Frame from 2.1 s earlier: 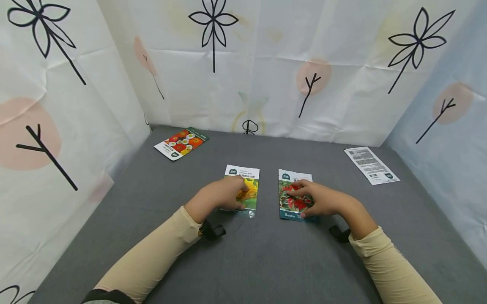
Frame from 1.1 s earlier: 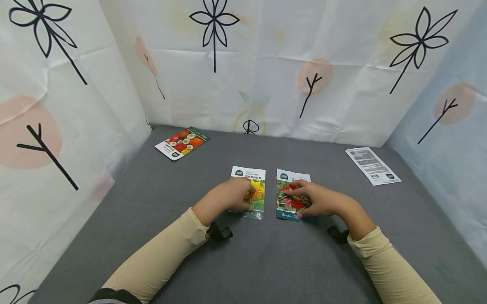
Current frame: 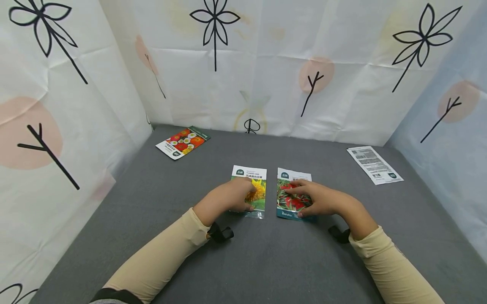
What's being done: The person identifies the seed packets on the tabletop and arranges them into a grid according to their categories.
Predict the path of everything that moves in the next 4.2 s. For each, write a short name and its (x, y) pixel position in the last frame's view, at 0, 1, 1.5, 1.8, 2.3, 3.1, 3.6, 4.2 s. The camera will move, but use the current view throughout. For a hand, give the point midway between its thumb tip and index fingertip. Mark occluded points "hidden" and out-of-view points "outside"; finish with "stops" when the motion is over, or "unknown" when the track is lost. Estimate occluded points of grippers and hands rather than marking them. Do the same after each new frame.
right hand: (290, 204) (291, 199) (301, 182) (313, 166) (333, 154) (364, 155) (379, 156) (379, 163)

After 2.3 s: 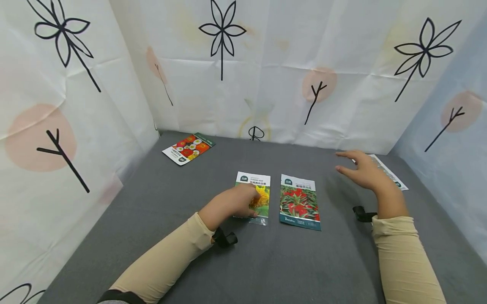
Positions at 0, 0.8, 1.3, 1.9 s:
right hand: (337, 162) (367, 163) (383, 164) (383, 171)

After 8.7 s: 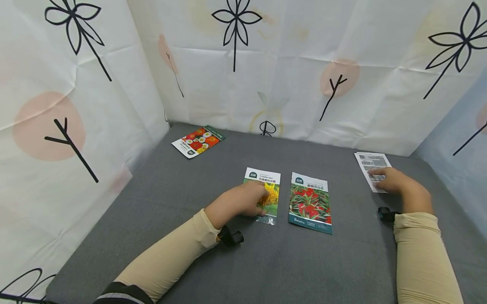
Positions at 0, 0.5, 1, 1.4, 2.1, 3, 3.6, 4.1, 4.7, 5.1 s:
white seed packet with printed text: hidden (375, 172) (370, 171) (367, 170) (366, 171) (365, 170) (362, 169) stops

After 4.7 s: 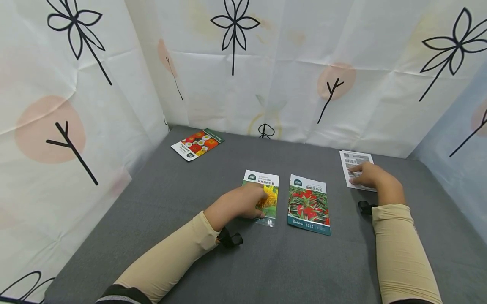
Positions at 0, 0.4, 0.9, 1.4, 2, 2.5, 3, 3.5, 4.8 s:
white seed packet with printed text: (360, 171) (358, 170) (355, 169) (352, 169) (349, 168) (347, 167) (346, 166) stops
right hand: (352, 176) (349, 176) (346, 174) (344, 174) (340, 172) (339, 172) (337, 172) (334, 172) (333, 171)

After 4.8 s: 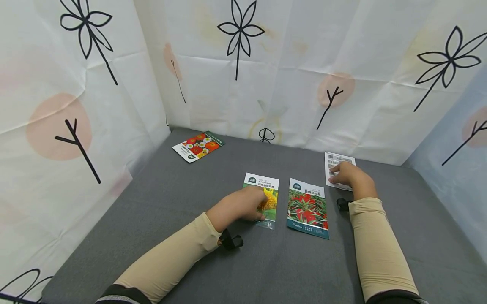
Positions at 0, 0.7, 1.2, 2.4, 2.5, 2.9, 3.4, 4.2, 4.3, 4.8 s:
white seed packet with printed text: (340, 171) (340, 172) (340, 172) (334, 170) (334, 170) (332, 169) (329, 169) (325, 168) stops
right hand: (331, 176) (331, 176) (330, 176) (324, 174) (324, 174) (322, 174) (319, 173) (315, 173) stops

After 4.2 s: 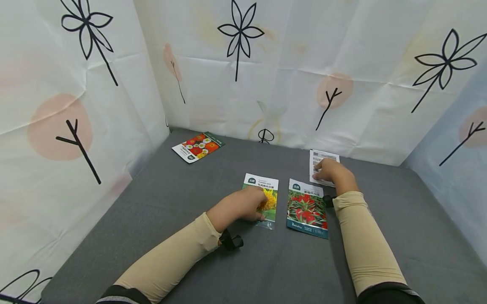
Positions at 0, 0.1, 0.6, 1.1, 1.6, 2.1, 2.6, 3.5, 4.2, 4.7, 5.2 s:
white seed packet with printed text: (324, 168) (323, 168) (321, 168) (319, 167) (317, 167) (315, 166) (313, 166) (312, 166) (311, 165) stops
right hand: (314, 173) (314, 173) (311, 173) (309, 173) (307, 172) (304, 172) (303, 172) (303, 171) (301, 170) stops

